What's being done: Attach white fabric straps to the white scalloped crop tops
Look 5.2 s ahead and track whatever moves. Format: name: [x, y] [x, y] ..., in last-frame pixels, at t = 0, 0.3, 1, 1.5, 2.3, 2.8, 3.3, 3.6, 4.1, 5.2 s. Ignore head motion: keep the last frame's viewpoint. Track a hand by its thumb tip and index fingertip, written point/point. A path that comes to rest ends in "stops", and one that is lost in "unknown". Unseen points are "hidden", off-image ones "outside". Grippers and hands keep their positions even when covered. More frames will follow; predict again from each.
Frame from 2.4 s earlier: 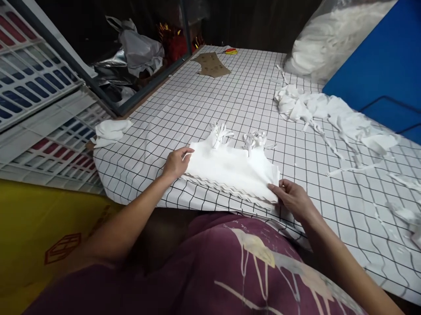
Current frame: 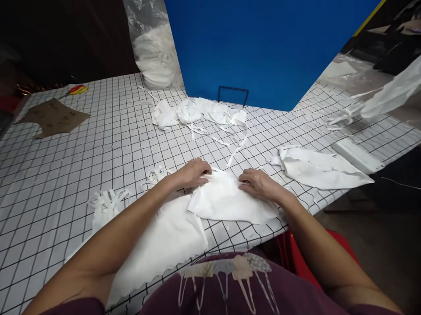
white scalloped crop top: [227, 199] [233, 184] [233, 164] [239, 161] [224, 93] [228, 166] [230, 180] stops
left hand: [208, 180]/[210, 177] [211, 172]/[207, 172] [200, 150]/[197, 154] [201, 152]/[196, 154] [160, 53]/[153, 52] [185, 174]/[183, 176] [185, 196]/[191, 181] [186, 189]/[188, 176] [264, 176]/[266, 165] [260, 177]/[264, 168]
right hand: [240, 187]/[239, 184] [259, 168]/[260, 174] [274, 138]/[280, 145] [287, 140]/[288, 147] [313, 54]/[302, 64] [281, 180]/[280, 179] [276, 197]/[272, 182] [274, 186]/[269, 175] [249, 134]/[253, 136] [262, 163]/[268, 162]

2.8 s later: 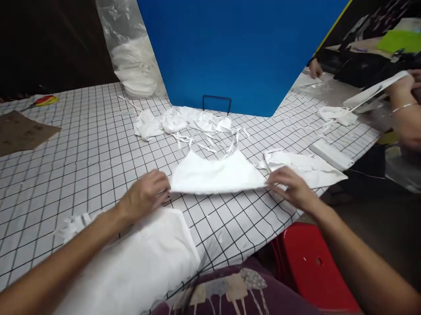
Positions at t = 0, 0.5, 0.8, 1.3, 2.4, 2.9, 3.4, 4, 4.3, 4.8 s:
white scalloped crop top: [216, 175] [220, 188] [219, 190] [219, 190] [218, 190] [218, 191] [220, 191] [217, 189] stops
left hand: [170, 189]/[169, 191] [173, 212]/[179, 194] [173, 203]/[176, 189] [252, 182]/[254, 170] [249, 183]/[252, 172] [252, 183]/[253, 170] [253, 182]/[254, 171] [252, 182]/[254, 168] [253, 182]/[254, 171] [252, 183]/[254, 173]
right hand: [268, 185]/[268, 184] [266, 202]/[260, 187] [262, 191]/[257, 180] [235, 140]/[238, 142] [249, 169]/[255, 168] [257, 190]/[256, 189] [243, 160]/[248, 162] [258, 184]/[261, 191] [240, 161]/[249, 164] [249, 165]/[254, 170]

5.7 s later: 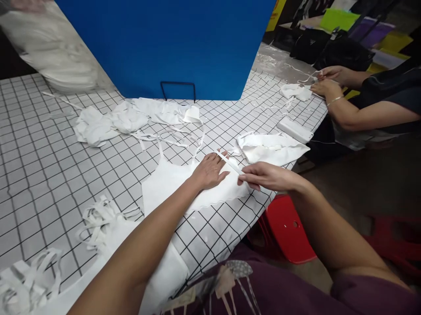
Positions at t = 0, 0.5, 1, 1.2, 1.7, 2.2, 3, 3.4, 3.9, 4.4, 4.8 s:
left hand: [230, 172]/[230, 158] [230, 171]/[229, 158] [219, 169]/[218, 162] [215, 172]/[212, 167] [215, 166]/[213, 169] [213, 166]/[213, 170] [214, 170]/[209, 175] [215, 170]/[209, 175] [214, 172]/[210, 174] stops
right hand: [238, 178]/[246, 186] [281, 177]/[272, 184] [229, 147]/[225, 148] [218, 158]/[218, 158] [216, 162]/[219, 163] [217, 159]/[215, 153] [212, 168]/[213, 169] [212, 169]/[214, 169] [214, 166]/[216, 169] [213, 165]/[214, 167] [216, 167]/[215, 168]

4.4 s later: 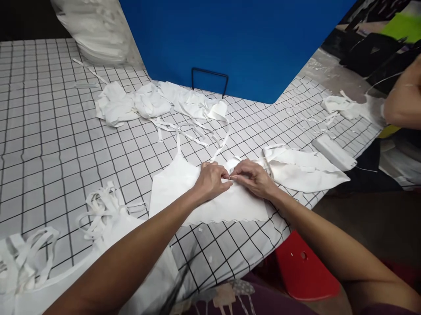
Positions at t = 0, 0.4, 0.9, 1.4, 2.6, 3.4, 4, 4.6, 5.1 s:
right hand: [235, 176]/[234, 177] [237, 178]/[235, 179] [235, 180]/[234, 181] [242, 180]/[236, 182] [242, 188]/[236, 187] [243, 187]/[236, 186] [243, 186]/[236, 188] [246, 185]/[239, 187] [246, 183]/[241, 188]

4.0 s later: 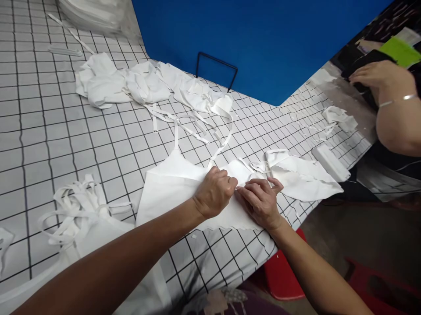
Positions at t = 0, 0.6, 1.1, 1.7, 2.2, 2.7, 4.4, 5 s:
left hand: [227, 182]/[228, 191] [228, 181]/[229, 192] [233, 183]/[231, 190] [234, 187]/[232, 184] [241, 192]/[240, 176] [182, 166]/[185, 148] [175, 159]/[179, 162] [176, 162]/[179, 164]
right hand: [244, 191]/[236, 193] [247, 190]/[239, 192] [248, 189]/[241, 193] [254, 181]/[261, 181] [245, 129]/[249, 134] [238, 158]/[236, 155] [196, 268]/[194, 263] [202, 185]/[198, 188]

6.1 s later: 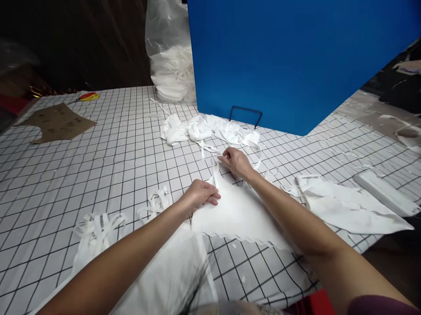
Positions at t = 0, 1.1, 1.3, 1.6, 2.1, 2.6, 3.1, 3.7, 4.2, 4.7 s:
white scalloped crop top: [242, 216] [241, 219] [241, 219] [241, 218] [243, 221] [244, 214] [242, 212] [241, 211] [250, 214] [189, 171]
left hand: [221, 190]/[217, 193] [228, 196]/[226, 197] [227, 196]/[225, 198] [226, 197]/[224, 199] [228, 196]/[225, 199] [207, 190]/[200, 193] [230, 186]/[228, 187] [214, 186]/[205, 190] [214, 202]/[203, 200] [3, 177]/[13, 162]
right hand: [217, 159]/[221, 160] [231, 191]/[231, 193] [229, 193]/[229, 195] [229, 193]/[228, 196] [232, 188]/[230, 196] [288, 214]/[295, 220] [238, 214]/[235, 198] [261, 213]/[261, 204] [300, 228]/[311, 241] [260, 146]/[257, 128]

